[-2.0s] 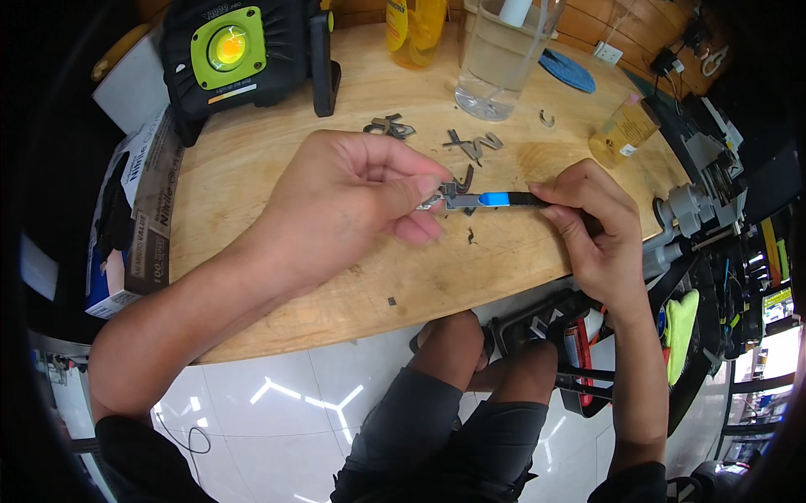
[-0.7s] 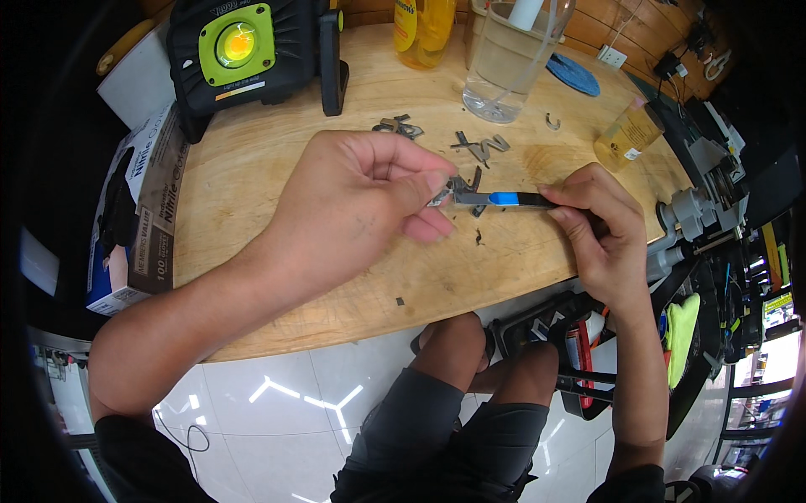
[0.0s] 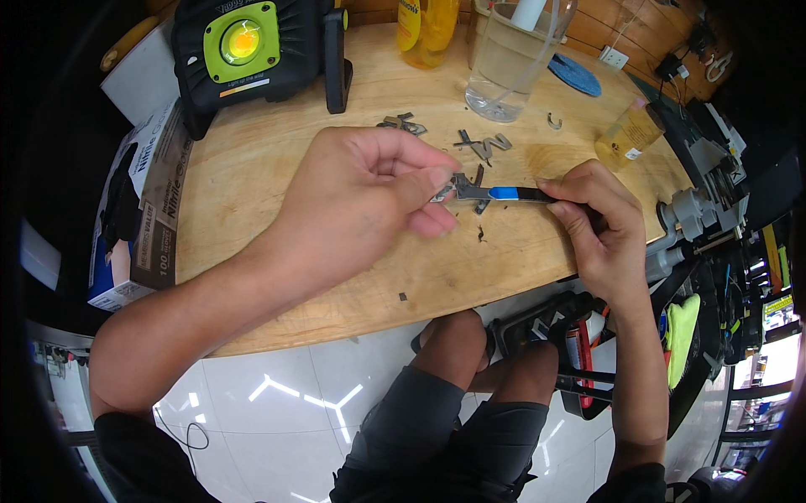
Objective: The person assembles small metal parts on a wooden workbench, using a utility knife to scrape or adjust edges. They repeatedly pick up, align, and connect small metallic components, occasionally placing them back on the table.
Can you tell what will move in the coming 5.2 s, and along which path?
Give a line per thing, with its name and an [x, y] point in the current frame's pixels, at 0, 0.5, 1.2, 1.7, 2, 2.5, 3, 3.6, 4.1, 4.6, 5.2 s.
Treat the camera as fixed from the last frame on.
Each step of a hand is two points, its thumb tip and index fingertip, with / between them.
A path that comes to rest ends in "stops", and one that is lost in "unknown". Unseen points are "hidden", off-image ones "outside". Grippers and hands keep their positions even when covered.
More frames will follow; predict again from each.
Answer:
slim metal utility knife: [530, 194] [529, 195] [527, 194] [530, 192] [527, 196] [529, 199] [527, 199] [525, 194] [536, 189] [575, 159] [573, 177]
small chrome emblem piece: [447, 189] [449, 191] [447, 193] [450, 186] [455, 193] [457, 199] [458, 198] [458, 198] [458, 198] [463, 194] [466, 192]
left hand: [443, 171]/[449, 173] [446, 176]/[451, 178] [444, 180]/[450, 181] [443, 194]/[442, 152] [445, 207]/[436, 142] [438, 208]/[436, 143] [447, 215]/[450, 146] [450, 220]/[447, 128] [447, 220]/[441, 132] [451, 216]/[445, 133] [465, 210]/[470, 160]
right hand: [554, 206]/[544, 186] [555, 206]/[544, 186] [552, 205]/[541, 187] [557, 206]/[544, 185] [552, 207]/[542, 188] [553, 210]/[544, 191] [550, 209]/[540, 190] [545, 208]/[535, 189] [553, 203]/[544, 183] [573, 181]/[569, 166] [581, 177]/[574, 158]

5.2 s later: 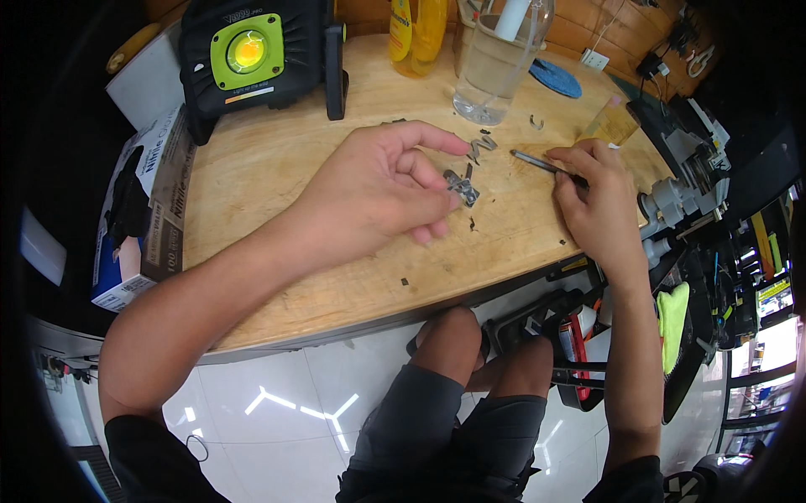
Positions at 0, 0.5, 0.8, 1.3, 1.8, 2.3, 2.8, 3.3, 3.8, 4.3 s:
slim metal utility knife: [555, 170] [582, 183] stops
small chrome emblem piece: [460, 187] [457, 189] [463, 189] [468, 186] [463, 185] [456, 183] [461, 168] [462, 182] [462, 191] [465, 190]
left hand: [460, 203]/[462, 159] [460, 214]/[470, 155] [466, 211]/[473, 152] [461, 197]/[463, 146] [461, 203]/[467, 140] [455, 200]/[458, 136] [456, 188]/[455, 161] [460, 202]/[431, 209] [455, 213]/[425, 223] [456, 212]/[425, 222]
right hand: [565, 171]/[557, 155] [475, 197]/[476, 194] [474, 179]/[479, 185] [482, 170]/[469, 171] [469, 179]/[467, 183] [469, 187]/[463, 184] [475, 174]/[467, 171] [472, 186]/[463, 178] [469, 194]/[464, 195] [471, 194]/[464, 192]

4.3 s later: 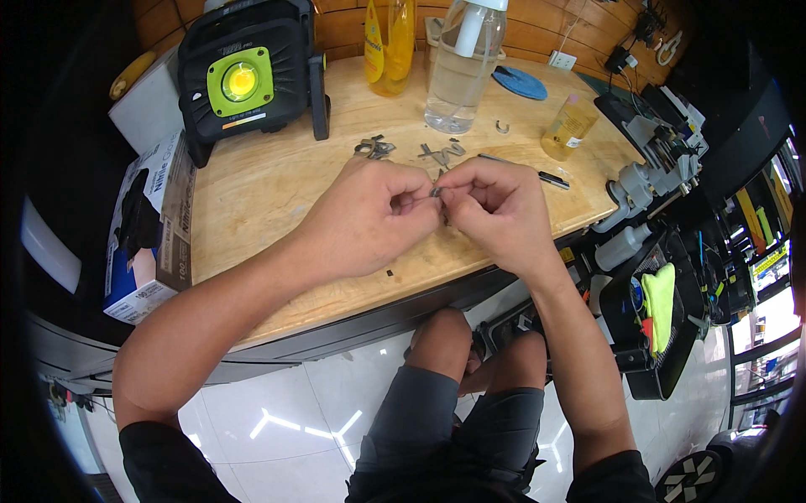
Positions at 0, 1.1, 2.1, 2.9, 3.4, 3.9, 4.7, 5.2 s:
small chrome emblem piece: [436, 192] [433, 190] [425, 185] [432, 191] [450, 177] [434, 161] [416, 178] [418, 171]
left hand: [429, 212]/[403, 224] [428, 208]/[412, 226] [432, 203]/[398, 217] [424, 206]/[393, 218] [444, 190]/[420, 212] [425, 162]/[419, 165] [399, 181]/[400, 170] [402, 176]/[392, 174]
right hand: [441, 195]/[436, 194] [444, 194]/[437, 194] [441, 198]/[441, 187] [450, 208]/[454, 201] [461, 178]/[461, 180] [446, 164]/[438, 173] [419, 183]/[427, 191] [423, 175]/[425, 183]

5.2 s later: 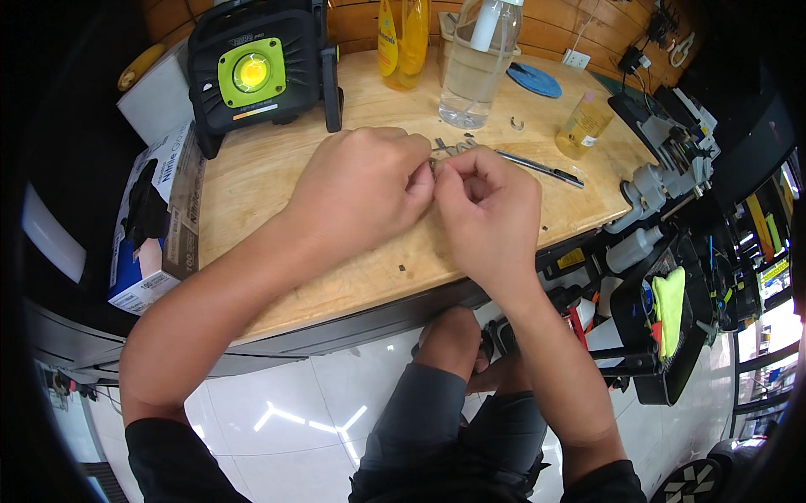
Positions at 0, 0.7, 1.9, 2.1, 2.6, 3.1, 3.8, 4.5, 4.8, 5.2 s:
left hand: [417, 170]/[407, 167] [421, 165]/[411, 165] [411, 159]/[395, 158] [410, 151]/[397, 150] [419, 162]/[419, 156] [399, 168]/[425, 154] [416, 158]/[416, 148] [420, 155]/[419, 145] [399, 134]/[382, 132] [417, 148]/[403, 149]
right hand: [439, 169]/[440, 177] [450, 158]/[448, 169] [452, 157]/[448, 171] [449, 153]/[443, 168] [441, 158]/[432, 175] [445, 155]/[437, 176] [431, 159]/[429, 160] [431, 168]/[433, 174] [427, 169]/[432, 174] [441, 163]/[433, 164]

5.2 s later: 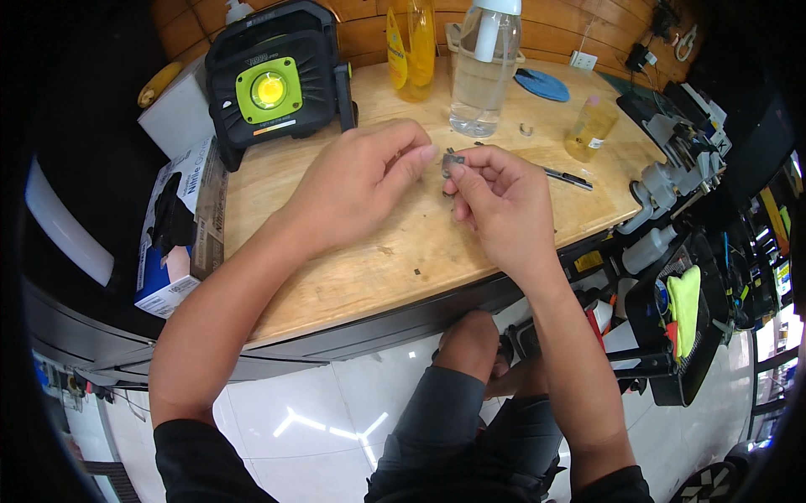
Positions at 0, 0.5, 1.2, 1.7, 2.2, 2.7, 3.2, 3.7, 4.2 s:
left hand: [429, 158]/[416, 160] [427, 160]/[424, 154] [438, 174]/[436, 172] [437, 169]/[438, 168] [433, 176]/[425, 176] [431, 181]/[421, 181] [428, 176]/[423, 172] [440, 185]/[432, 186] [437, 177]/[436, 171]

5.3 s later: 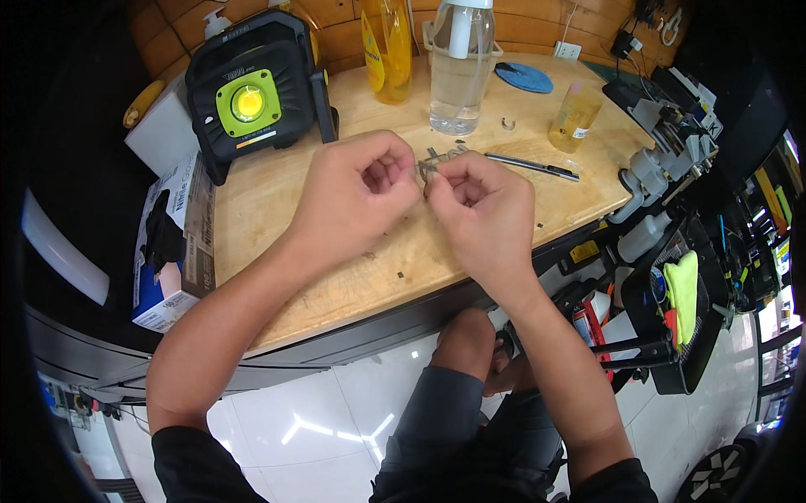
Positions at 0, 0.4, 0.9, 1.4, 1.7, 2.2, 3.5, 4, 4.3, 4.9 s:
small chrome emblem piece: [426, 174] [436, 167] [434, 168] [432, 174] [437, 170] [424, 176] [426, 180] [432, 173] [428, 184] [423, 200]
left hand: [412, 178]/[404, 176] [407, 148]/[381, 183] [387, 171]/[388, 180] [404, 161]/[389, 173] [414, 170]/[416, 156] [405, 186]/[401, 178] [420, 173]/[418, 177] [422, 173]/[429, 180] [413, 173]/[422, 187] [404, 188]/[410, 203]
right hand: [430, 179]/[434, 182] [436, 175]/[438, 181] [440, 169]/[437, 176] [438, 174]/[434, 183] [443, 169]/[438, 179] [428, 187]/[435, 192] [432, 180]/[432, 187] [439, 174]/[437, 182] [437, 179]/[437, 190] [429, 192]/[432, 206]

